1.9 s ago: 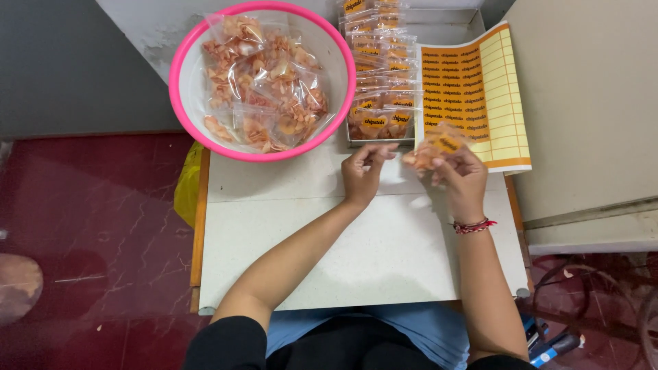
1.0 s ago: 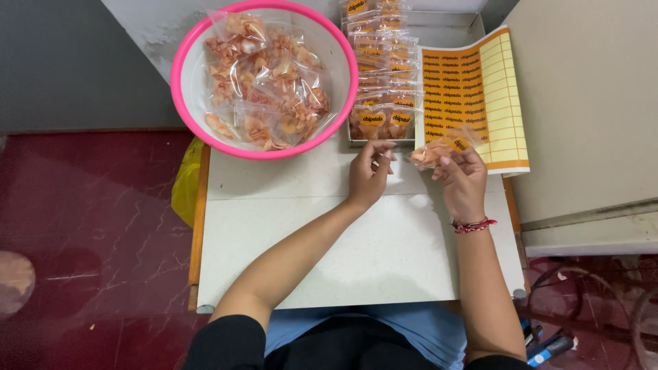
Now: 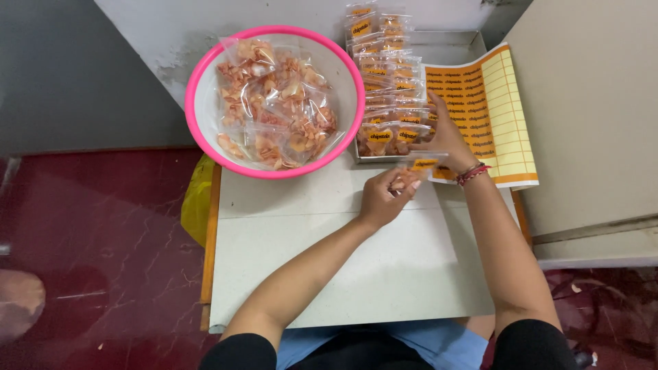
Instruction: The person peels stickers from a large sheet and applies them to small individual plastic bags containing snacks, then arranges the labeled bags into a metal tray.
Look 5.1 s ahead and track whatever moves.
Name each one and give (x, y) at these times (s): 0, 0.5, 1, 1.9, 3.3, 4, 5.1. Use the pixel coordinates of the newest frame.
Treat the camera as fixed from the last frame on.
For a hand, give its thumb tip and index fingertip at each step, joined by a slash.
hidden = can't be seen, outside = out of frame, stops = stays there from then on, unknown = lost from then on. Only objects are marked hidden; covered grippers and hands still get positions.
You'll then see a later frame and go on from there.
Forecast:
small clear snack bag with orange label: (416, 171) (424, 173) (422, 172) (421, 167) (421, 166) (421, 166) (435, 70)
left hand: (418, 185)/(411, 178) (421, 188)/(412, 183) (421, 187)/(411, 182) (418, 181)/(409, 181) (418, 179)/(407, 186) (418, 179)/(411, 183) (434, 85)/(419, 87)
right hand: (407, 151)/(429, 92) (402, 139)/(419, 82) (403, 143)/(419, 84) (408, 40)/(409, 42) (398, 35)/(401, 43) (396, 32)/(382, 35) (425, 37)/(413, 46)

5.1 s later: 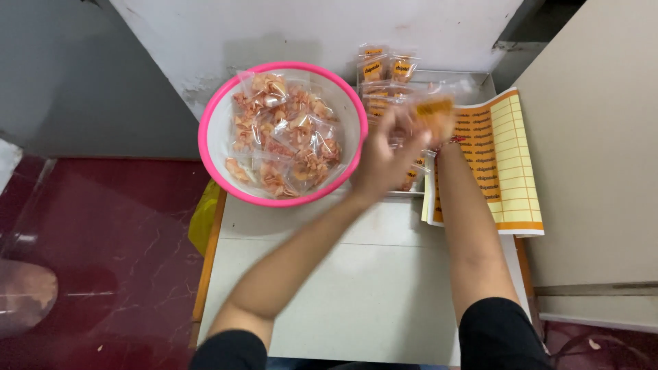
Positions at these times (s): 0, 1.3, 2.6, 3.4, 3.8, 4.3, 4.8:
small clear snack bag with orange label: (428, 119) (409, 67) (404, 69) (408, 66) stops
left hand: (426, 133)/(413, 133) (411, 72)/(412, 50) (388, 59)/(394, 64) (389, 63)/(391, 67) (381, 60)/(391, 68) (394, 63)/(396, 69) (405, 68)/(410, 59)
right hand: (430, 81)/(420, 85) (435, 84)/(424, 86) (431, 88)/(416, 87) (445, 87)/(432, 100) (439, 86)/(423, 96) (444, 86)/(419, 82) (445, 87)/(424, 82)

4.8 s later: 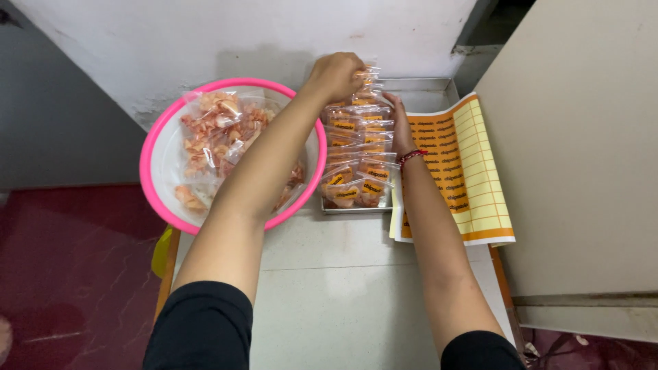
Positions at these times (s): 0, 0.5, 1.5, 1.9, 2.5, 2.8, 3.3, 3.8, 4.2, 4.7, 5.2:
large yellow sheet of orange stickers: (454, 172) (454, 172) (454, 192) (456, 194) (457, 198) (459, 200) (452, 180) (448, 181) (454, 177) (470, 174) (477, 168)
left hand: (359, 78)/(365, 69) (485, 338)/(487, 326) outside outside outside outside (438, 237)/(453, 229) (443, 252)/(454, 235) (446, 260)/(457, 229) (447, 257)/(456, 225) (490, 228)/(484, 192)
right hand: (400, 96)/(380, 92) (429, 91)/(408, 98) (426, 129)/(401, 138) (416, 141)/(397, 150) (431, 144)/(408, 147) (434, 183)/(429, 180) (492, 241)/(493, 251) (483, 223)/(483, 216) (494, 221)/(491, 210) (484, 225)/(495, 207) (479, 222)/(480, 228)

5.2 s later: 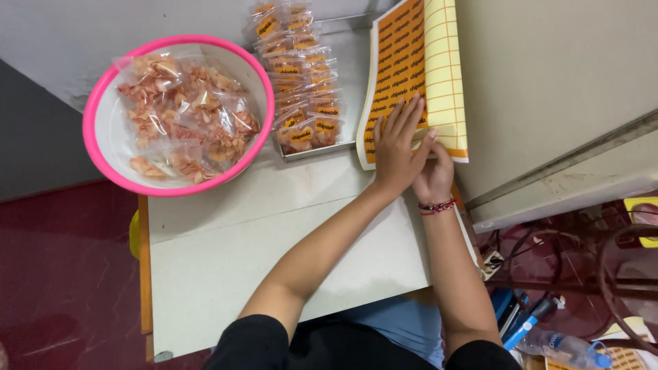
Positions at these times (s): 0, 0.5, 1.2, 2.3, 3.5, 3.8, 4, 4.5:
large yellow sheet of orange stickers: (417, 80) (423, 84) (426, 87) (413, 81) (398, 108) stops
small orange chipstela sticker: hidden hidden hidden (418, 128) (383, 136) (357, 152) (344, 157) (312, 130)
left hand: (434, 132)/(425, 99) (434, 137)/(425, 107) (435, 139)/(430, 108) (430, 129)/(423, 132) (391, 145)/(371, 152) (364, 159)/(350, 166) (347, 166)/(334, 175) (318, 187)/(305, 186)
right hand: (430, 136)/(431, 142) (427, 148)/(432, 148) (431, 152)/(429, 138) (433, 149)/(431, 129) (406, 171)/(411, 202) (388, 149)/(379, 155) (363, 156)/(359, 163) (318, 129)/(317, 129)

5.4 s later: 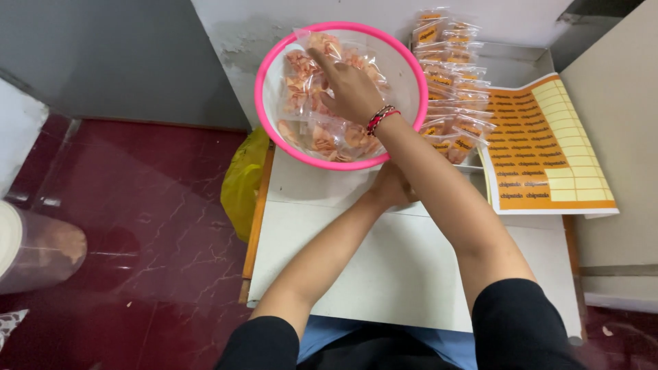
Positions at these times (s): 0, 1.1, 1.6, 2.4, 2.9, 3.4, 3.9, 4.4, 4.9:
small orange chipstela sticker: (311, 51) (367, 9) (510, 117) (464, 170) (435, 185) (430, 188) stops
small clear zip bag of chips: (324, 47) (331, 74) (437, 169) (427, 186) (426, 190) (422, 194) stops
left hand: (417, 179)/(408, 186) (426, 180)/(412, 184) (415, 164)/(426, 168) (429, 187)/(424, 188) (434, 196)/(428, 175) (429, 200)/(422, 180) (430, 194)/(419, 182) (428, 189)/(420, 182) (425, 187)/(418, 185)
right hand: (324, 91)/(307, 49) (346, 66)/(370, 12) (465, 162)/(511, 126) (471, 168)/(469, 171) (442, 181)/(444, 187) (439, 183)/(441, 190) stops

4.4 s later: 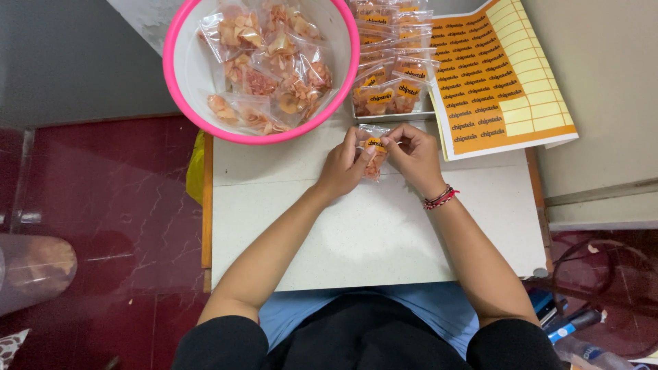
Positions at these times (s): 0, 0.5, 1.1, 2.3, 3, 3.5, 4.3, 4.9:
left hand: (373, 146)/(367, 140) (369, 145)/(365, 142) (363, 146)/(365, 144) (367, 140)/(366, 147) (361, 136)/(361, 149) (358, 133)/(361, 152) (358, 131)/(367, 149) (367, 138)/(364, 142)

